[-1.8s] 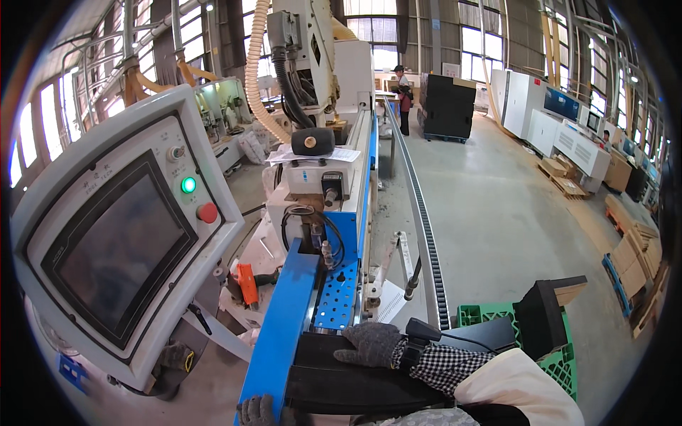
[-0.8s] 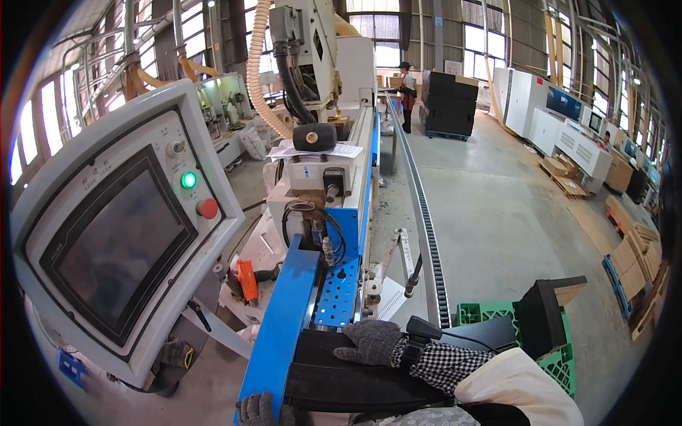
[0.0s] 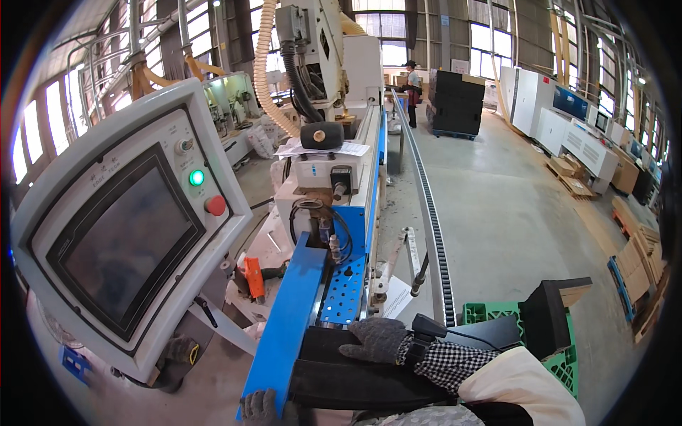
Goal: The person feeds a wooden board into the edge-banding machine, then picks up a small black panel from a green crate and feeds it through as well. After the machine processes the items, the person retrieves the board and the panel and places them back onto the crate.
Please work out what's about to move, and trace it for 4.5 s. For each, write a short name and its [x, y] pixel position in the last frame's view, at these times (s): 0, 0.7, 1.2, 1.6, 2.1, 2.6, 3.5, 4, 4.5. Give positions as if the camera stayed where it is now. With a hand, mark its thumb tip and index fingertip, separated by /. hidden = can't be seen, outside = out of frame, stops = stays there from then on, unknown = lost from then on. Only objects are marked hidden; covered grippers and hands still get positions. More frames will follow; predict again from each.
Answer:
long black board: [330, 345] [330, 345] [330, 345] [330, 345] [330, 345] [330, 345] [330, 345] [330, 345] [373, 344]
right hand: [341, 351]/[359, 336] [353, 348]/[372, 336] [341, 343]/[356, 329] [341, 349]/[358, 334] [340, 350]/[355, 334] [341, 349]/[357, 333] [341, 349]/[358, 333] [343, 350]/[360, 333] [405, 362]/[403, 320]

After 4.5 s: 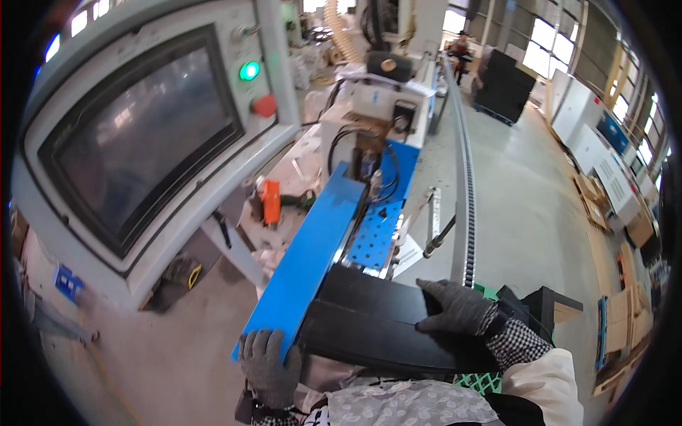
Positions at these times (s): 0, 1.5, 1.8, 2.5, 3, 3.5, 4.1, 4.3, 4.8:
stack of long black boards: [392, 343] [411, 352] [408, 352] [414, 356] [418, 363] [414, 367] [419, 356] [411, 361] [403, 363]
long black board: [392, 300] [404, 300] [403, 308] [423, 313] [423, 313] [423, 313] [423, 313] [403, 306] [416, 277]
left hand: [293, 349]/[278, 335] [391, 375]/[388, 345] [393, 364]/[387, 335] [393, 355]/[388, 326] [388, 356]/[386, 329] [386, 362]/[382, 336] [390, 355]/[380, 330] [392, 358]/[382, 333] [398, 358]/[383, 334]
right hand: [419, 326]/[425, 281] [432, 302]/[404, 297] [425, 309]/[398, 301] [458, 352]/[445, 336] [521, 352]/[497, 352] [519, 361]/[496, 355] [526, 301]/[530, 281] [424, 338]/[424, 288] [443, 311]/[434, 264]

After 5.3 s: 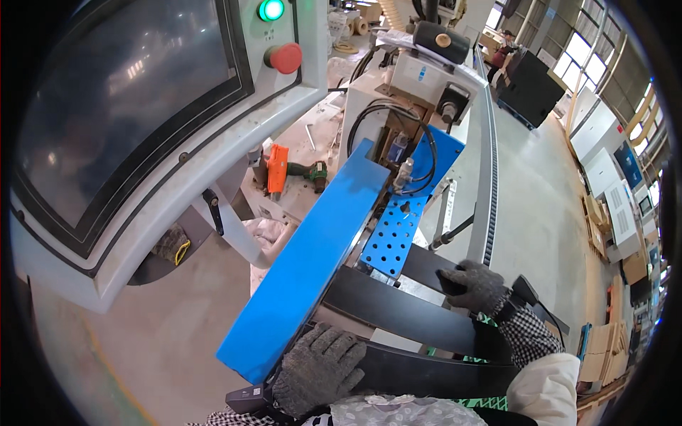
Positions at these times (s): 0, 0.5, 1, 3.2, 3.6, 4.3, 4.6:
long black board: [435, 271] [433, 261] [455, 213] hidden hidden hidden hidden
long black board: hidden hidden hidden [384, 286] [407, 266] [419, 238] [435, 217]
left hand: [358, 372]/[357, 350] [292, 366]/[258, 321] [288, 361]/[259, 319] [287, 356]/[260, 319] [290, 356]/[263, 319] [290, 365]/[260, 325] [290, 358]/[263, 322]
right hand: [450, 302]/[443, 271] [438, 279]/[428, 253] [443, 234]/[443, 208] [437, 335]/[425, 287] [430, 296]/[427, 257] [435, 264]/[436, 229] [441, 234]/[443, 204]

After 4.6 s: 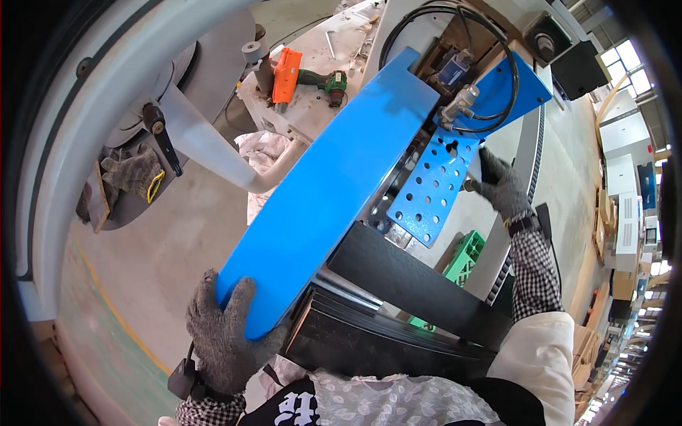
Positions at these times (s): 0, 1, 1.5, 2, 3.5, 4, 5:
long black board: [486, 173] [546, 124] [546, 124] hidden hidden hidden hidden
long black board: [410, 288] [462, 211] [470, 192] [492, 166] hidden hidden hidden
long black board: hidden [408, 285] [408, 285] [408, 285] [473, 189] [520, 168] [520, 168]
long black board: hidden hidden hidden hidden [406, 284] [395, 278] [466, 201]
right hand: [473, 186]/[482, 151] [454, 230]/[455, 197] [460, 217]/[463, 182] [474, 180]/[480, 152] [467, 204]/[471, 168] [434, 327]/[437, 273] [462, 216]/[469, 180]

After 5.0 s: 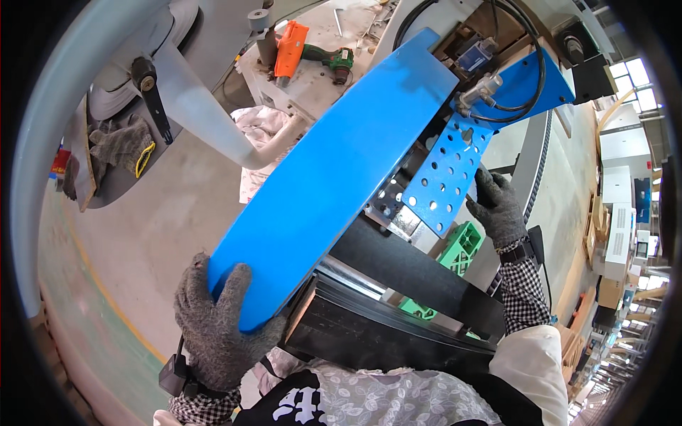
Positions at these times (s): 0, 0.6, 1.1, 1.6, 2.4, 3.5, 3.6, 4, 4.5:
long black board: [482, 192] [510, 164] [560, 145] [560, 145] hidden hidden hidden hidden hidden
long black board: [418, 275] [418, 275] [455, 235] [485, 191] [513, 158] [574, 124] [574, 124] hidden hidden
long black board: hidden hidden hidden hidden hidden [416, 295] [447, 267] [464, 224] [482, 187]
right hand: [468, 206]/[478, 170] [484, 162]/[499, 137] [452, 255]/[459, 209] [467, 204]/[478, 164] [479, 155]/[490, 133] [447, 349]/[456, 264] [464, 315]/[470, 237] [459, 247]/[466, 192] [470, 206]/[478, 158]

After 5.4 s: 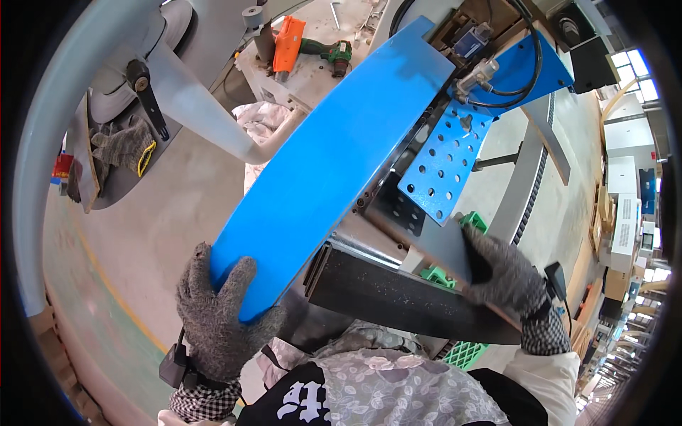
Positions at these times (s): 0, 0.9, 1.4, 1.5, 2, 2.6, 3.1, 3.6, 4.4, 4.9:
long black board: [445, 247] [481, 190] [508, 143] [530, 164] [530, 164] [530, 164] hidden hidden hidden hidden
long black board: [410, 302] [410, 302] [410, 302] [410, 302] [458, 235] [472, 204] [486, 174] [506, 160] [558, 115] [558, 115]
long black board: hidden hidden hidden hidden [401, 299] [401, 299] [401, 299] [401, 299] [467, 205] [482, 184]
left hand: [269, 306]/[245, 263] [273, 309]/[242, 265] [272, 306]/[246, 265] [276, 307]/[252, 263] [275, 304]/[255, 259] [273, 308]/[256, 266] [268, 307]/[249, 266] [283, 303]/[269, 259] [276, 309]/[257, 265] [274, 312]/[252, 269]
right hand: [463, 293]/[470, 224] [475, 215]/[473, 163] [498, 156]/[494, 127] [481, 224]/[477, 190] [476, 272]/[483, 207] [462, 220]/[470, 175] [473, 187]/[480, 148] [488, 182]/[479, 151] [467, 230]/[462, 183] [472, 203]/[470, 165]

